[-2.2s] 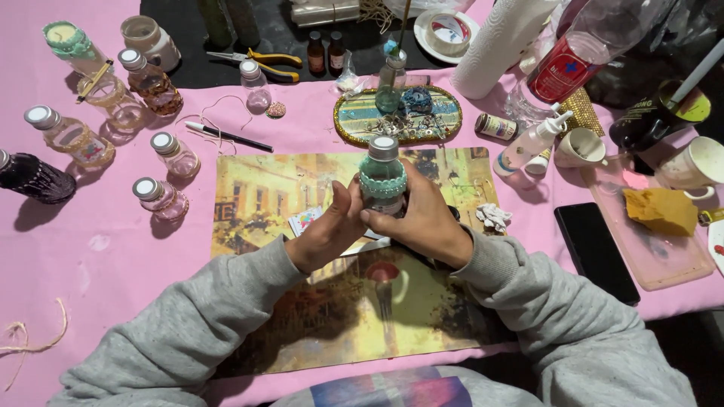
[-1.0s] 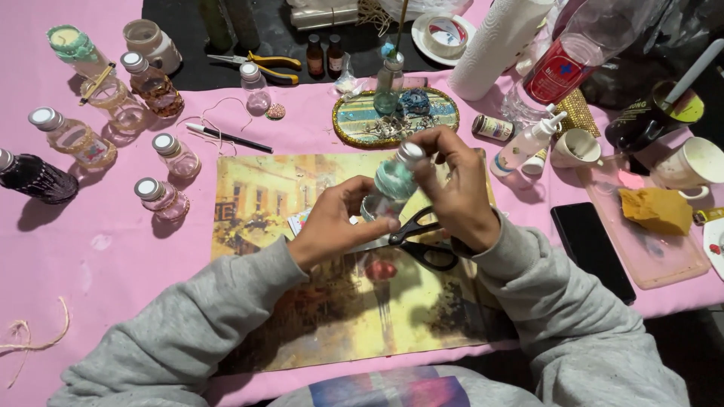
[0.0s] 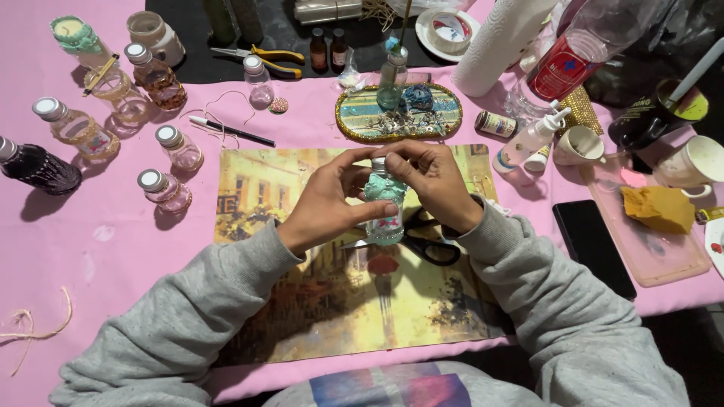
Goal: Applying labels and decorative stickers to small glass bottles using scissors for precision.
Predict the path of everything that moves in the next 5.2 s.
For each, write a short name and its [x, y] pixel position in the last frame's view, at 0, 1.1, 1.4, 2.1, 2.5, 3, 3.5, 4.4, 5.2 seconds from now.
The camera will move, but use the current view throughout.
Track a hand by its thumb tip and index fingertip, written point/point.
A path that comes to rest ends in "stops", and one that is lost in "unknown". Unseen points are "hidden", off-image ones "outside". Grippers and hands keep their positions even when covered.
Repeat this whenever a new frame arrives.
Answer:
small glass bottle with mint green trim: [384, 202] [138, 130] [9, 92] [34, 116] stops
small glass bottle with amber-brown decoration: [157, 80] [157, 80] [157, 80] [157, 80] [157, 80] [157, 80] [166, 59] [368, 187] [359, 187]
right hand: [389, 161]/[375, 157] [456, 126]/[417, 134] [453, 128]/[418, 138] [446, 129]/[415, 140] [447, 129]/[414, 141] [448, 125]/[414, 138] [444, 126]/[412, 138] [444, 130]/[409, 139] [385, 213]/[390, 206]

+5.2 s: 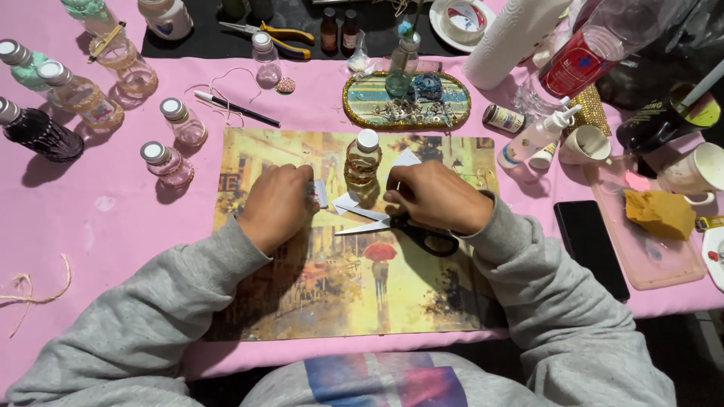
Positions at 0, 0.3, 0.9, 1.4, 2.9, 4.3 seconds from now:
colorful printed label sticker: [318, 194] [316, 189] [315, 187] [316, 186] [396, 187] [370, 152]
black-handled scissors: [398, 223] [398, 223] [398, 223] [398, 223] [398, 223] [449, 183]
left hand: [313, 204]/[304, 187] [311, 201]/[303, 191] [297, 194]/[303, 183] [301, 193]/[304, 181] [380, 197]/[389, 183] [362, 180]/[367, 150]
right hand: [388, 196]/[393, 189] [385, 196]/[391, 189] [385, 197]/[394, 189] [386, 192]/[394, 184] [428, 154]/[426, 162] [445, 233]/[438, 202]

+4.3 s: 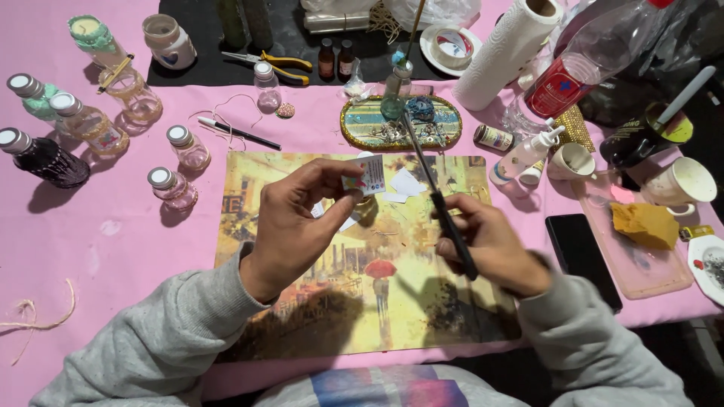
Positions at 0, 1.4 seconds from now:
black-handled scissors: [438, 200] [382, 218]
right hand: [436, 249]/[428, 219] [386, 264]/[364, 232]

